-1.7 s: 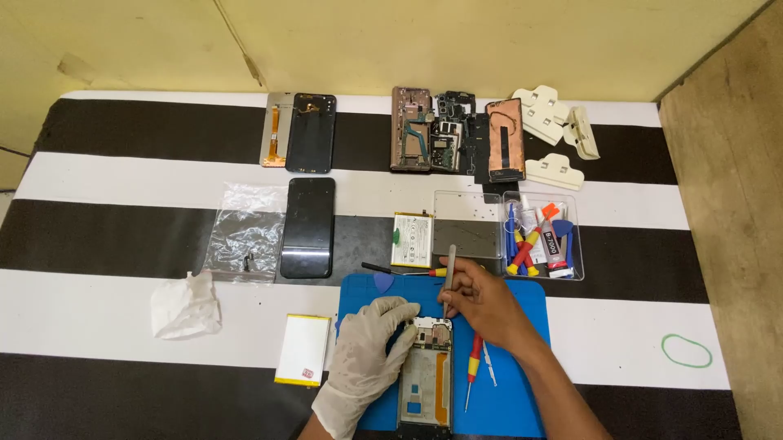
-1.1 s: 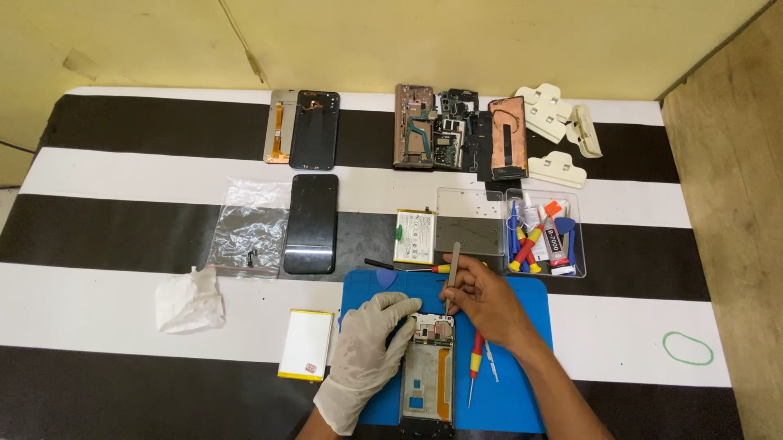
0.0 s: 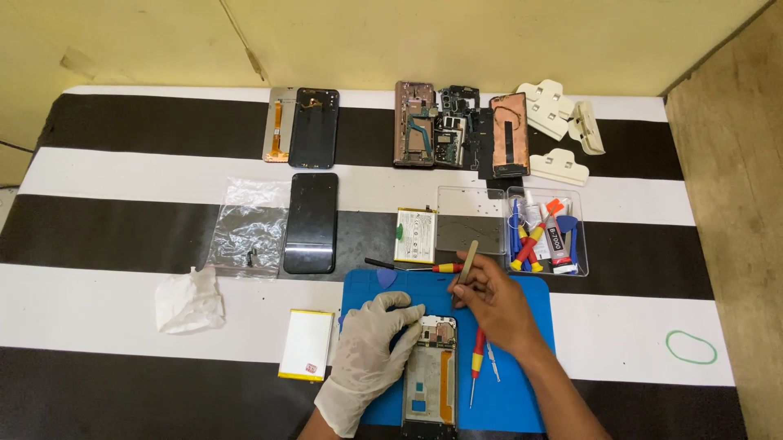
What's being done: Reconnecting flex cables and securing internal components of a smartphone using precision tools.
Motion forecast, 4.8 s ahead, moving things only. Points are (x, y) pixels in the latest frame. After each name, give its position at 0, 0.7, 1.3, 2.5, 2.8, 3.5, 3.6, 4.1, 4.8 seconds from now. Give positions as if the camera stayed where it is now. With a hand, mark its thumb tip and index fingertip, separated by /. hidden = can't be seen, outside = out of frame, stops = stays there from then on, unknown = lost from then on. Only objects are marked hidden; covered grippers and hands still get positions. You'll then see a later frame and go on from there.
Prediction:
metal tweezers: (465, 271) (455, 282) (457, 288) (455, 296) (457, 294) (454, 302) (454, 311) stops
left hand: (419, 324)/(420, 307) (421, 325)/(422, 307) (420, 329)/(426, 313) (422, 336)/(420, 303) (428, 342)/(424, 303) stops
right hand: (455, 291)/(455, 256) (443, 301)/(446, 281) (441, 304)/(446, 288) (439, 310)/(441, 297) (443, 306)/(446, 293) (440, 314)/(440, 302) (439, 318)/(438, 311) (443, 319)/(441, 314) (446, 320)/(445, 317)

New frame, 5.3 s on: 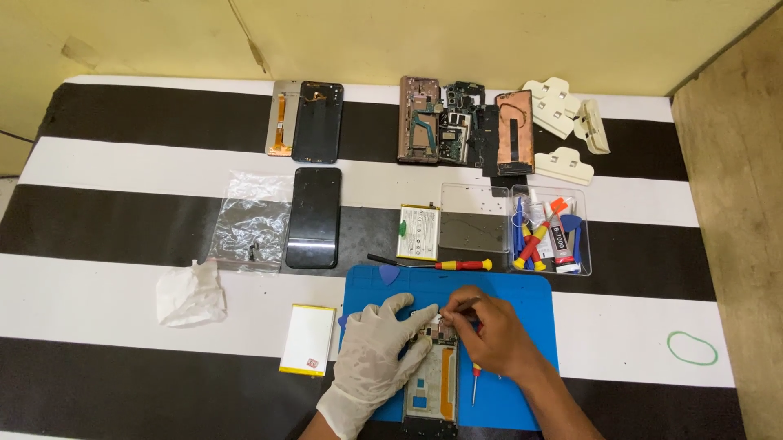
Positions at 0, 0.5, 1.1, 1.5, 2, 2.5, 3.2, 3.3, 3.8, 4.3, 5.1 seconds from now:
metal tweezers: (462, 306) (484, 297) (479, 300) (480, 300) (478, 298) (483, 294) (468, 298) (467, 299) (466, 300) (467, 303) (451, 304)
left hand: (428, 336)/(432, 304) (431, 339)/(432, 307) (430, 339)/(440, 306) (431, 339)/(441, 307) (434, 342)/(441, 309) (428, 339)/(433, 303) (427, 340)/(426, 289) (420, 329)/(414, 291) (429, 330)/(414, 300) (425, 338)/(417, 309) (431, 379)/(425, 337)
right hand: (448, 316)/(447, 315) (466, 308)/(466, 304) (462, 309)/(463, 308) (462, 310)/(462, 309) (459, 308)/(459, 306) (468, 303)/(463, 289) (453, 308)/(451, 310) (453, 309)/(450, 310) (452, 310)/(450, 313) (453, 312)/(450, 313) (434, 313)/(435, 309)

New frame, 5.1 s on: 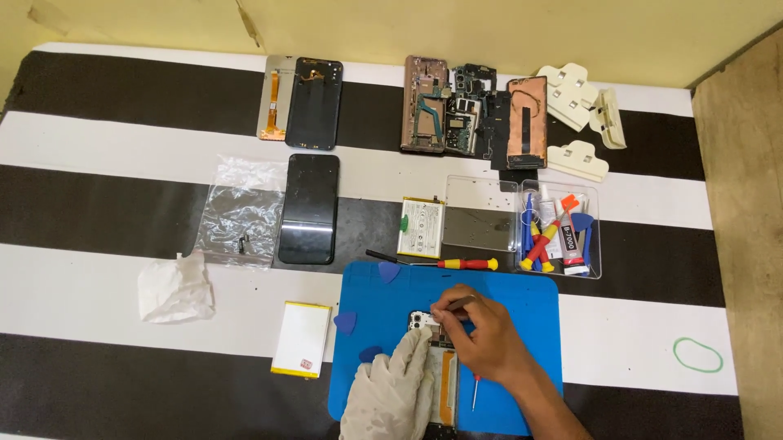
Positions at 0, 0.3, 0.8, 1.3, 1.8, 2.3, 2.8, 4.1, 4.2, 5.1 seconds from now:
left hand: (430, 379)/(425, 335) (426, 380)/(416, 340) (428, 386)/(416, 343) (430, 387)/(418, 342) (430, 385)/(409, 339) (428, 359)/(423, 321) (411, 328)/(415, 300) (424, 337)/(427, 303) stops

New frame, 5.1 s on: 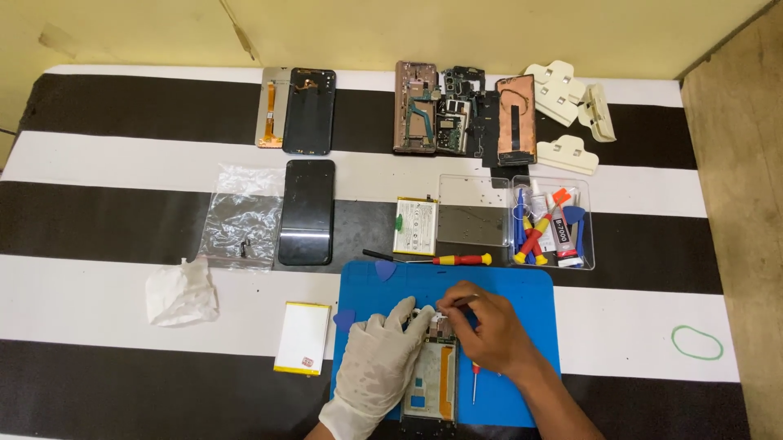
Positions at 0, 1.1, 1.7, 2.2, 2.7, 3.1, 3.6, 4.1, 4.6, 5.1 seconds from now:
left hand: (421, 338)/(426, 305) (425, 356)/(418, 314) (418, 343)/(427, 312) (422, 346)/(427, 311) (418, 345)/(426, 311) (400, 332)/(402, 303) (405, 342)/(409, 305) (405, 333)/(415, 304) (417, 327)/(417, 304) (415, 340)/(422, 308)
right hand: (444, 309)/(441, 308) (448, 308)/(444, 310) (443, 308)/(439, 308) (459, 307)/(453, 310) (455, 306)/(451, 310) (455, 306)/(451, 312) (454, 306)/(450, 310) (454, 306)/(453, 313) (455, 305)/(452, 311) (453, 307)/(460, 318)

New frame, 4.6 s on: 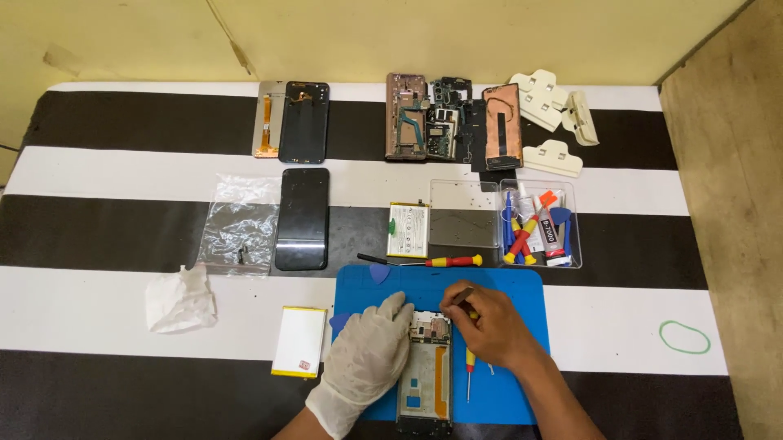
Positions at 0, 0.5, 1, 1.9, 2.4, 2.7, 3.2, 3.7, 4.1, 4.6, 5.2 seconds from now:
metal tweezers: (460, 297) (460, 297) (458, 298) (453, 298) (452, 299) (451, 299) (452, 299) (455, 296) (471, 288) (493, 290) (481, 289)
left hand: (411, 328)/(411, 306) (410, 341)/(417, 310) (424, 352)/(421, 316) (428, 362)/(422, 317) (428, 363)/(420, 316) (426, 361)/(421, 317) (425, 359)/(422, 316) (421, 356)/(422, 315) (424, 357)/(423, 315) (431, 363)/(426, 318) (429, 364)/(424, 318)
right hand: (448, 305)/(444, 311) (446, 307)/(452, 318) (446, 307)/(445, 312) (430, 301)/(431, 294) (430, 302)/(431, 295) (429, 302)/(428, 295) (429, 302)/(429, 295) (431, 299)/(432, 294) (447, 297)/(450, 286) (475, 301)/(475, 287) (463, 302)/(464, 286)

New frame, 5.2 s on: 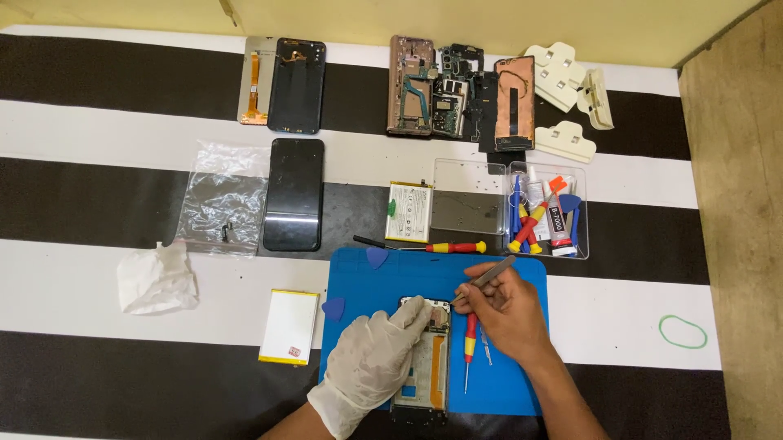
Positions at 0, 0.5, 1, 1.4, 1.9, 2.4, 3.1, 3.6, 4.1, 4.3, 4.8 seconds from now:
metal tweezers: (483, 279) (482, 278) (500, 278) (504, 280) (491, 272) (484, 271) stops
left hand: (424, 352)/(421, 305) (420, 347)/(426, 305) (425, 348)/(429, 308) (425, 348)/(439, 303) (427, 349)/(435, 300) (424, 345)/(436, 299) (426, 341)/(436, 299) (423, 345)/(443, 304) stops
right hand: (464, 291)/(465, 275) (463, 291)/(464, 275) (482, 289)/(483, 273) (485, 290)/(485, 276) (469, 285)/(470, 271) (463, 282)/(465, 266) stops

